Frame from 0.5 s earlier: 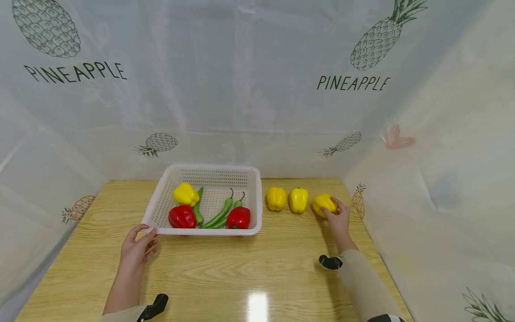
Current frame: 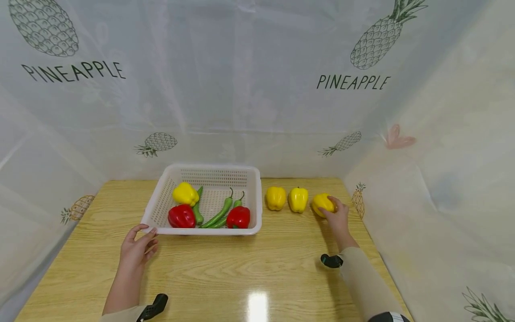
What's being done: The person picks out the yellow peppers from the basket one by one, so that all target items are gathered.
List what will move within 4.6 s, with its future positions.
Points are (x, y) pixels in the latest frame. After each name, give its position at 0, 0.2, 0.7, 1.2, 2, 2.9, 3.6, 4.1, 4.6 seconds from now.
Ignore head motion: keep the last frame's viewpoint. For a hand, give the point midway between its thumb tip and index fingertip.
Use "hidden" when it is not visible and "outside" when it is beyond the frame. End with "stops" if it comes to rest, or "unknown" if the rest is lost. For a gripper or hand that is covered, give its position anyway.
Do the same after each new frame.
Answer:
right hand: (328, 204) (328, 205) (328, 203) (327, 201) (329, 200) (301, 193) (270, 199) (246, 203) (225, 203)

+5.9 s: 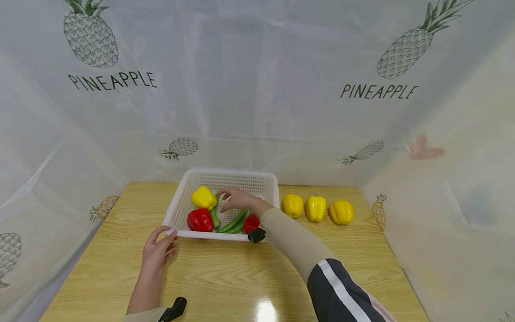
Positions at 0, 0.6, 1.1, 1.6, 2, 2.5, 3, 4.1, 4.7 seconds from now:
yellow bell pepper: (204, 199) (204, 199) (204, 198) (203, 197) (202, 197) (202, 196) (204, 198) (221, 196) (238, 197)
right hand: (216, 206) (209, 204) (207, 204) (207, 204) (206, 202) (205, 201) (207, 199) (226, 195) (244, 197)

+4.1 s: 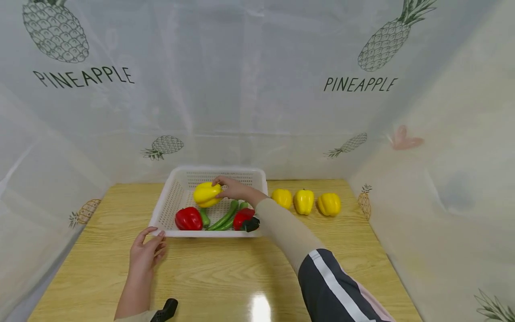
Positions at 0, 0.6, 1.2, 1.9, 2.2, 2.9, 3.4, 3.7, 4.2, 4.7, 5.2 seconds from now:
yellow bell pepper: (207, 194) (225, 195) (248, 194) (286, 192) (300, 195) (328, 197) (346, 193) (352, 194) (357, 194) (356, 201) (356, 205)
right hand: (213, 193) (231, 194) (256, 195) (296, 195) (310, 198) (339, 203) (356, 200) (363, 200) (368, 200) (366, 207) (366, 211)

